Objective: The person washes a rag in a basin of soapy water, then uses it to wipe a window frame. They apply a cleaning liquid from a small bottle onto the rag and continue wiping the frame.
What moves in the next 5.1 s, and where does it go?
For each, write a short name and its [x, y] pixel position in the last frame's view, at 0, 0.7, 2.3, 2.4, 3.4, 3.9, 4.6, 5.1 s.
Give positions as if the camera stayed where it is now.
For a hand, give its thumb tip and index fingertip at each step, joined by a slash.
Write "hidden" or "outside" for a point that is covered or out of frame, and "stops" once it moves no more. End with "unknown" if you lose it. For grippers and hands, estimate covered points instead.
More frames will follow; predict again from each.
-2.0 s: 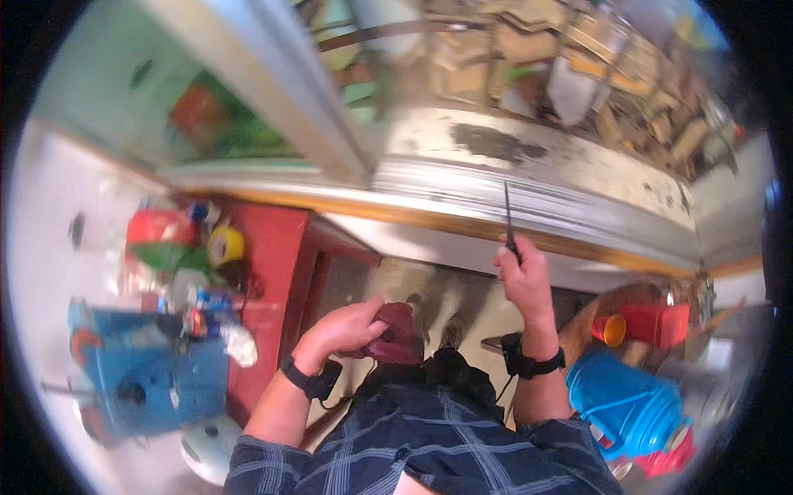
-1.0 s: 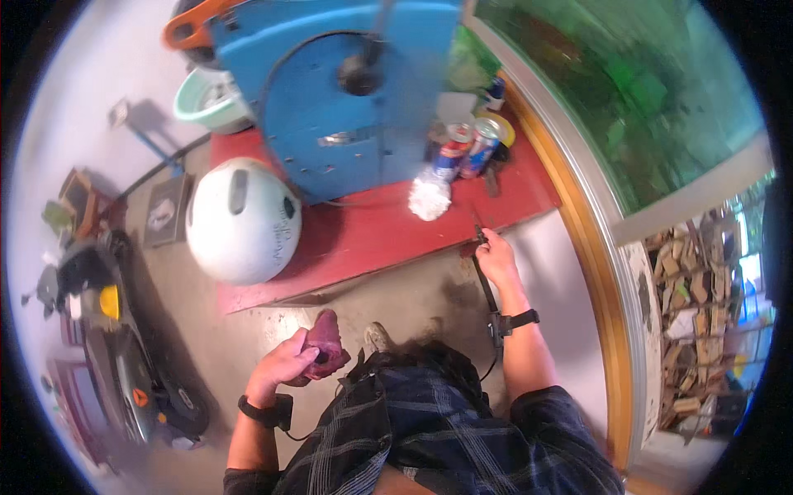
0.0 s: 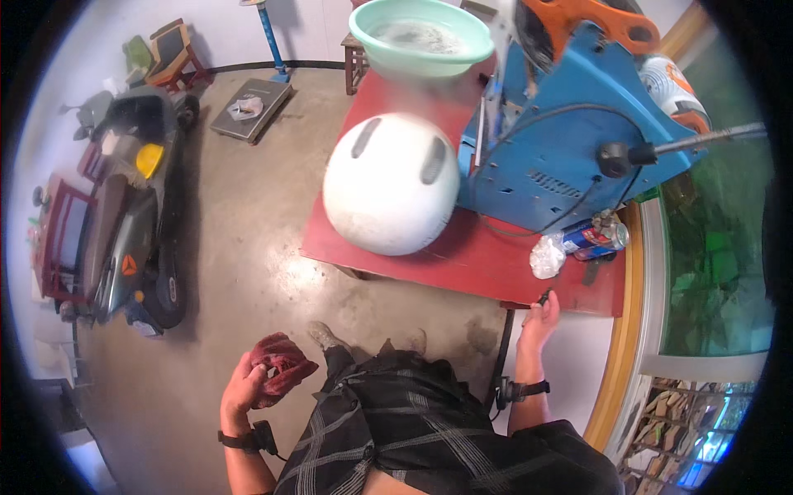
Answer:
dark red rag: [281, 368] [205, 276] [421, 16] [421, 16] [428, 35] [433, 58] [427, 41] outside
left hand: [265, 368]/[274, 350] [185, 267]/[193, 258] outside outside [430, 11]/[440, 15] [437, 20]/[448, 28] [437, 23]/[452, 37] [422, 20]/[445, 28]
right hand: [535, 305]/[549, 291] [507, 268]/[520, 263] [307, 139]/[314, 139] [316, 121]/[324, 119] [414, 50]/[423, 42] [425, 77]/[436, 82] [445, 31]/[449, 37] outside

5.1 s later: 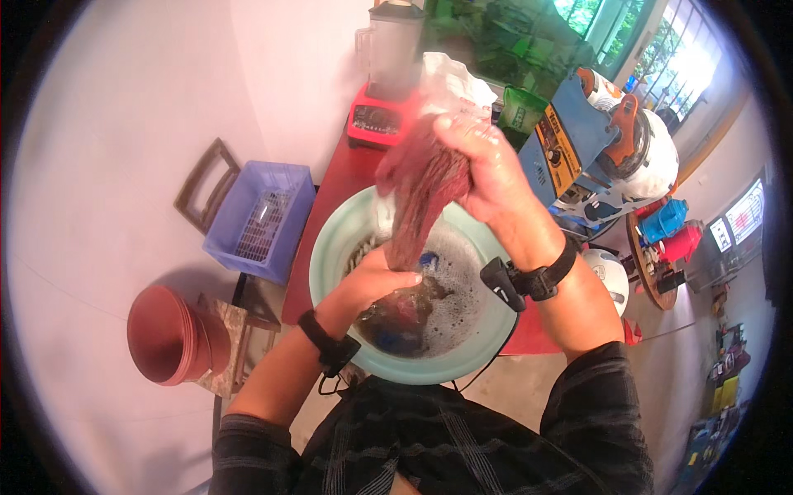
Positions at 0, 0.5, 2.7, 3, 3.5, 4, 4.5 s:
dark red rag: [421, 186] [417, 277] [458, 183] [423, 269] [400, 317] [395, 297] [422, 229]
left hand: [419, 280]/[422, 248] [404, 294]/[413, 286] [418, 251]/[417, 236] [403, 266]/[407, 246] [403, 283]/[397, 248] [403, 267]/[387, 232] [433, 271]/[403, 203]
right hand: [443, 125]/[417, 142] [441, 269]/[427, 257] [508, 164]/[494, 139] [455, 274]/[449, 253] [398, 309]/[390, 301] [399, 277]/[391, 271] [435, 216]/[422, 205]

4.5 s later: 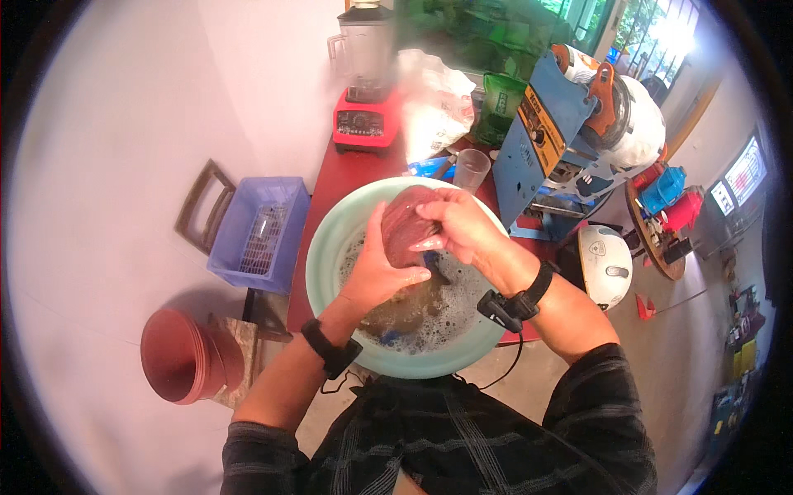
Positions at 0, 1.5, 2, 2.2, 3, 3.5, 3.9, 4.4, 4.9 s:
dark red rag: [408, 224] [406, 298] [390, 290] [396, 301] [399, 277] [408, 269] [407, 267] [404, 272] [412, 265]
left hand: [422, 265]/[386, 202] [403, 288]/[394, 273] [402, 274]/[405, 267] [406, 285]/[414, 281] [416, 282]/[410, 252] [415, 278]/[404, 263] [411, 277]/[400, 264] [375, 231]/[415, 245] [406, 286]/[427, 264]
right hand: [418, 210]/[404, 201] [404, 283]/[393, 266] [420, 261]/[392, 237] [418, 258]/[389, 245] [410, 271]/[403, 257] [410, 272]/[391, 257] [411, 272]/[395, 258] [432, 245]/[420, 229] [436, 231]/[423, 224]

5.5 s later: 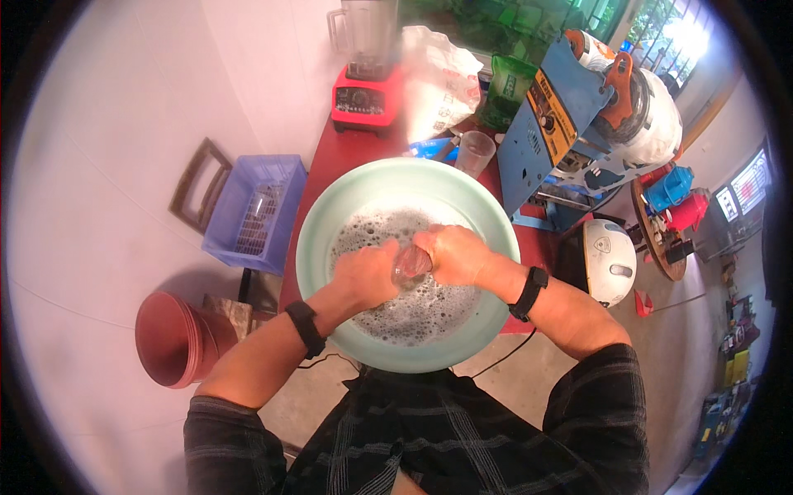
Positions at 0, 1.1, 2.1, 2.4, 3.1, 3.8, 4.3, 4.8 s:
dark red rag: [411, 264] [415, 263] [406, 259] [405, 256] [400, 268] [416, 265] [411, 261] [409, 281]
left hand: [399, 278]/[388, 262] [395, 248]/[393, 239] [402, 285]/[403, 276] [404, 293]/[418, 262] [409, 263]/[394, 238] [407, 253]/[404, 234] [392, 244]/[398, 227] [399, 270]/[416, 250]
right hand: [433, 264]/[425, 251] [421, 298]/[410, 268] [438, 253]/[414, 231] [431, 239]/[422, 225] [412, 293]/[406, 274] [419, 304]/[412, 281] [409, 299]/[410, 277] [407, 282]/[402, 278]

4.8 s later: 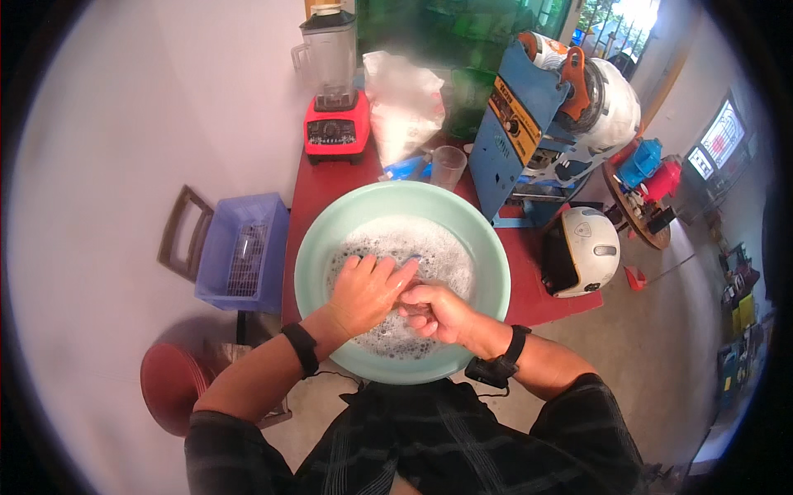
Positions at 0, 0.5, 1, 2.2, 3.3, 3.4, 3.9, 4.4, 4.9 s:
dark red rag: [406, 297] [391, 292] [393, 267] [600, 396] [606, 393] [597, 403] [582, 417] [569, 414] [598, 403]
left hand: [395, 288]/[408, 267] [395, 310]/[410, 284] [391, 280]/[403, 272] [595, 402]/[600, 373] [591, 423]/[599, 410] [584, 424]/[587, 418] [584, 405]/[587, 402] [578, 388]/[580, 390] [587, 357]/[592, 358]
right hand: [404, 299]/[399, 295] [436, 275]/[411, 246] [404, 262]/[398, 251] [618, 390]/[617, 385] [610, 407]/[628, 378] [601, 406]/[618, 378] [581, 416]/[596, 390] [582, 410]/[584, 396] [638, 415]/[638, 407]

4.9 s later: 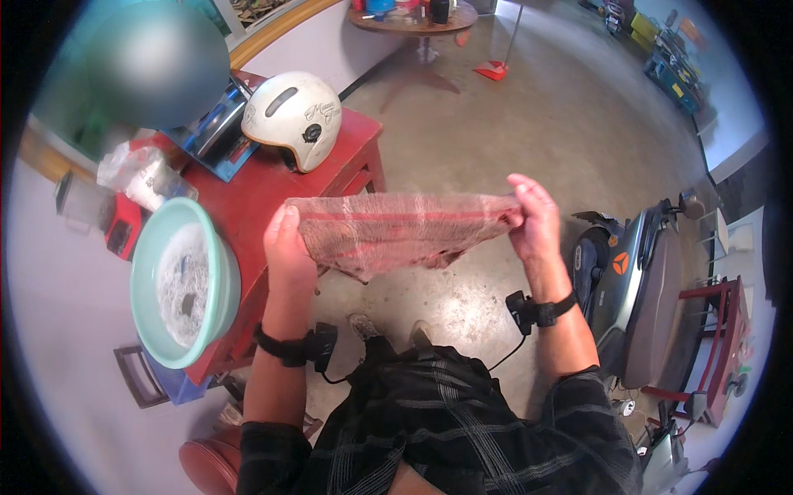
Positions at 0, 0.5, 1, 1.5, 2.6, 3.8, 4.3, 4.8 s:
dark red rag: [399, 231] [433, 254] [518, 224] [487, 226] [460, 205] [435, 258] [448, 158] [466, 70]
left hand: [294, 210]/[312, 202] [337, 237]/[345, 233] [498, 331]/[506, 314] [447, 178]/[491, 203] [445, 220]/[446, 192] [473, 243]/[463, 210] [478, 191]/[478, 164] [491, 53]/[491, 49]
right hand: [521, 189]/[512, 180] [511, 240]/[509, 202] [524, 200]/[532, 178] [478, 191]/[472, 162] [429, 207]/[421, 170] [471, 196]/[459, 229] [445, 135]/[439, 127] [480, 58]/[481, 67]

